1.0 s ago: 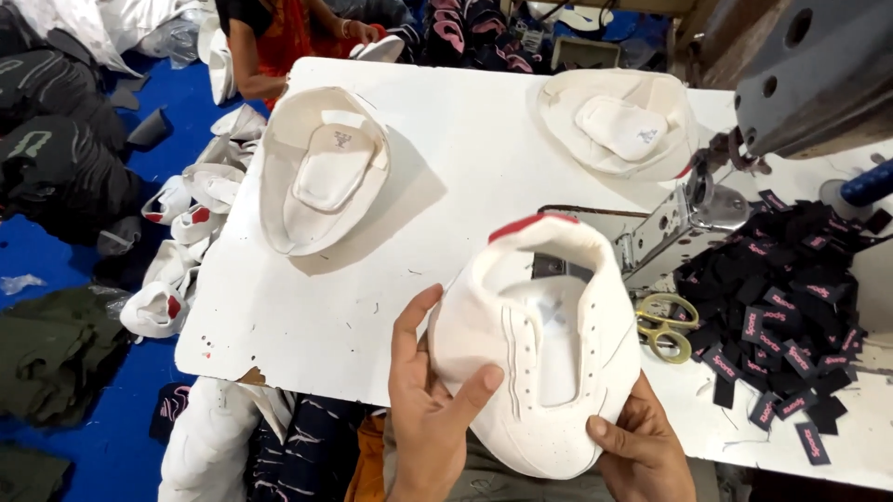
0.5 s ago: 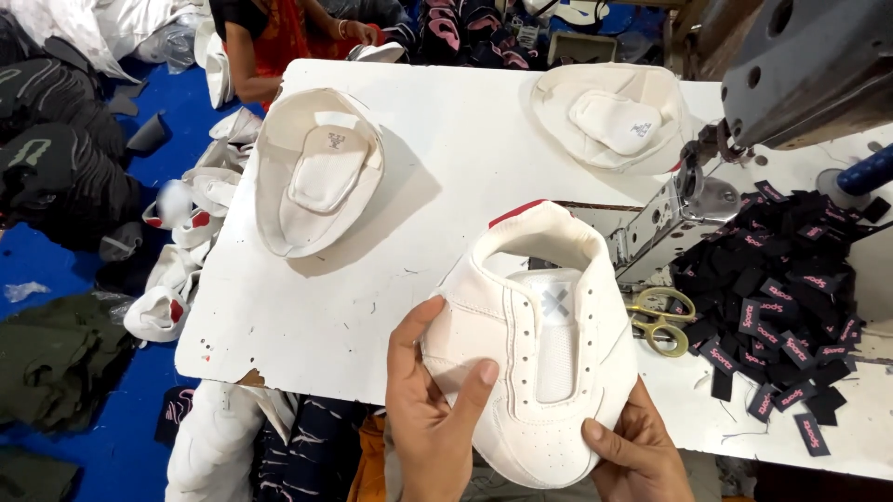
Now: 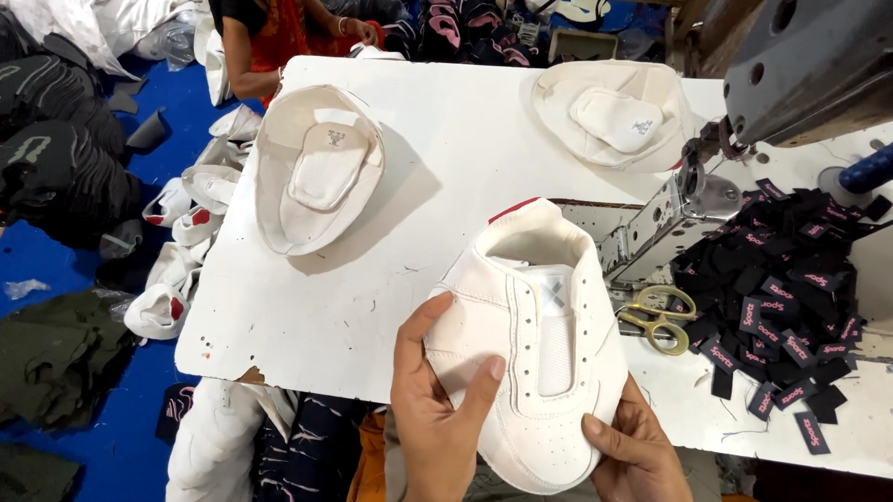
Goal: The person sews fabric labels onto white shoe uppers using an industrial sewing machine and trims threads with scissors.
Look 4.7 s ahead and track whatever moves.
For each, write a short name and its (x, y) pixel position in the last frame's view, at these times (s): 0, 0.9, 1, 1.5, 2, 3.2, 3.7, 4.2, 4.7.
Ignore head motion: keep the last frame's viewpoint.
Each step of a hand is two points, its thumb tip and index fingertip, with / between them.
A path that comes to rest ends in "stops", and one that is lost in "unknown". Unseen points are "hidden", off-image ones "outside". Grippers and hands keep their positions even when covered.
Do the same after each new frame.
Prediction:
white shoe upper with red heel tab: (530, 346) (621, 401) (647, 372) (616, 231) (648, 197) (652, 197) (660, 182) (639, 200) (644, 190)
left hand: (502, 361)/(450, 299) (484, 360)/(554, 328) (543, 378)/(530, 333) (598, 151)/(588, 134) (638, 84)/(621, 58) (679, 220)/(657, 195) (684, 216)/(669, 184) (673, 233)/(651, 193) (673, 220)/(653, 180)
right hand: (585, 417)/(590, 355) (650, 349)/(653, 357) (675, 310)/(678, 317) (735, 239)/(732, 245) (732, 227)/(736, 227) (748, 216)/(756, 201) (708, 185)/(717, 170) (710, 218)/(716, 214) (711, 204)/(718, 208)

